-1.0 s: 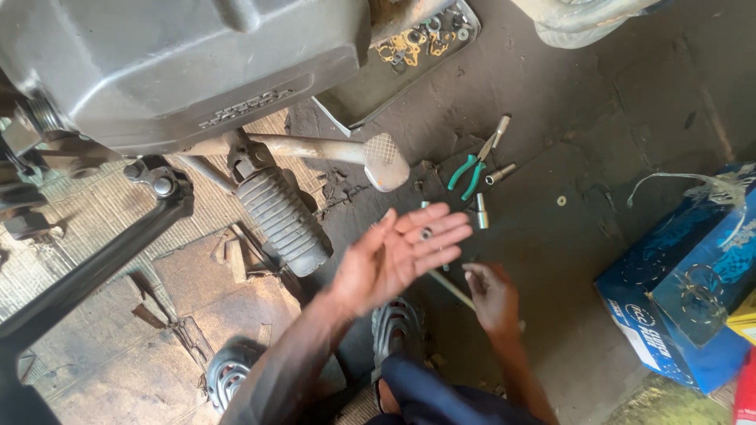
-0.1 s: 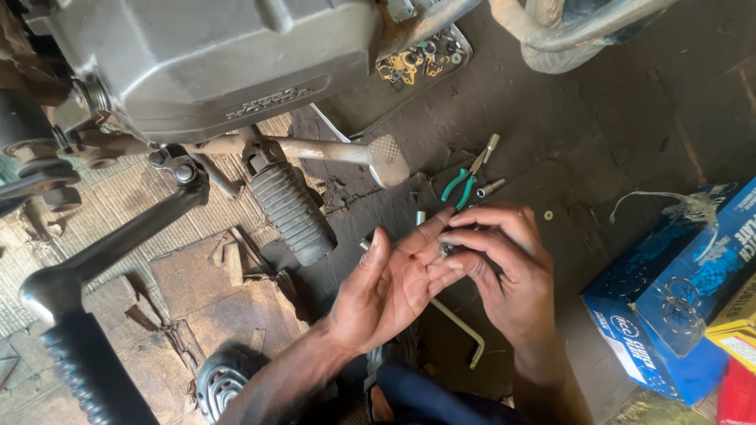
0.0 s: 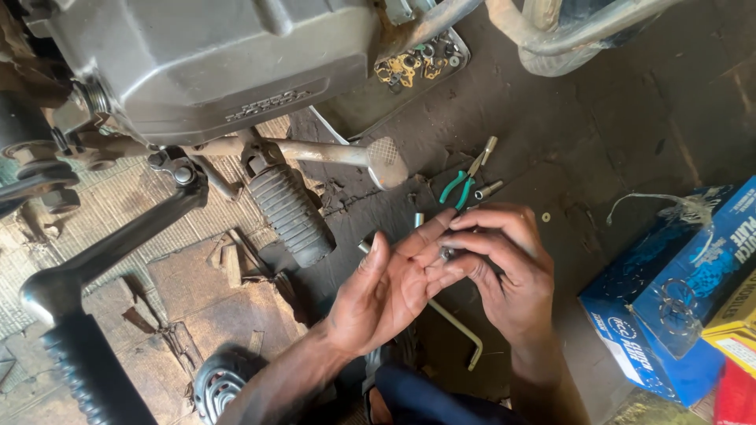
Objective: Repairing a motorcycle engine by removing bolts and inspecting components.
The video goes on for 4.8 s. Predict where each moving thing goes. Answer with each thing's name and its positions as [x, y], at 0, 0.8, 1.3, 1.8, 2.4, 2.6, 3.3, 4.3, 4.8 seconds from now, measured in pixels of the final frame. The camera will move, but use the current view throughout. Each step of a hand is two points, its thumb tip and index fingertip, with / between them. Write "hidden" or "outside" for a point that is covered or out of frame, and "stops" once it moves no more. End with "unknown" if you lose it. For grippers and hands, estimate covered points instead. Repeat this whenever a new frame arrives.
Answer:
small metal bolt: [448, 253] [475, 244] [466, 240] hidden hidden hidden hidden hidden hidden
grey metal parts tray: [384, 85] [384, 85] [384, 85] [384, 85] [388, 91] [376, 113] [367, 145] [385, 138] [389, 137]
bunch of yellow gaskets: [399, 68] [399, 68] [399, 68] [399, 68] [399, 68] [399, 68] [399, 68] [399, 68] [437, 162]
left hand: [375, 233]/[456, 216] [397, 256]/[450, 213] [440, 274]/[442, 214] [423, 252]/[422, 237] [362, 160]/[359, 152] [352, 179]/[349, 170] [378, 257]/[373, 252] stops
right hand: [444, 255]/[450, 235] [486, 249]/[468, 243] [473, 245]/[462, 239] [427, 218]/[414, 218] [351, 150]/[362, 138] [353, 182]/[367, 170] [383, 268]/[388, 247] [387, 208]/[393, 195] [369, 199]/[376, 180]

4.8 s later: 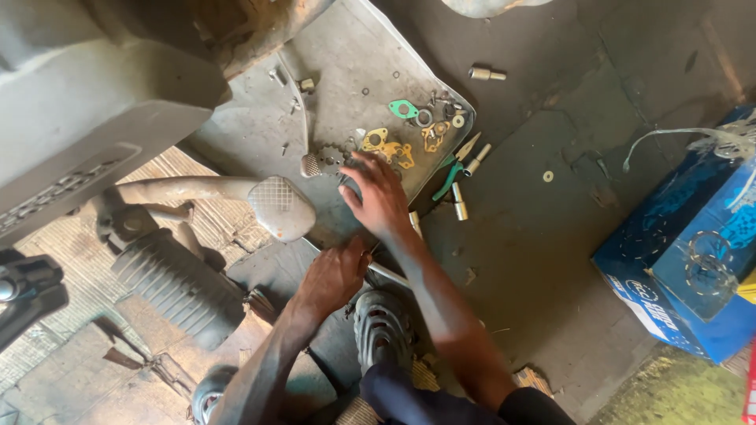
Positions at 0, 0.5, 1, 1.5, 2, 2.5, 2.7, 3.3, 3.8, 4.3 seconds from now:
grey metal parts tray: [337, 122] [342, 125] [334, 119] [334, 124] [338, 124] [331, 126] [335, 121] [322, 98] [311, 69] [318, 68]
left hand: [368, 256]/[358, 252] [372, 263]/[366, 259] [373, 268]/[372, 262] [371, 269]/[374, 262] [372, 269]/[370, 266] [371, 248]/[367, 242] [374, 244]/[370, 240] [332, 217]/[329, 204] [259, 164]/[254, 149] [328, 225]/[332, 217]
right hand: [343, 189]/[347, 166] [398, 149]/[419, 119] [384, 191]/[385, 175] [332, 214]/[330, 186] [367, 210]/[370, 192] [397, 238]/[384, 215] [390, 240]/[386, 219] [362, 204]/[365, 193] [297, 178]/[299, 163] [349, 237]/[346, 230]

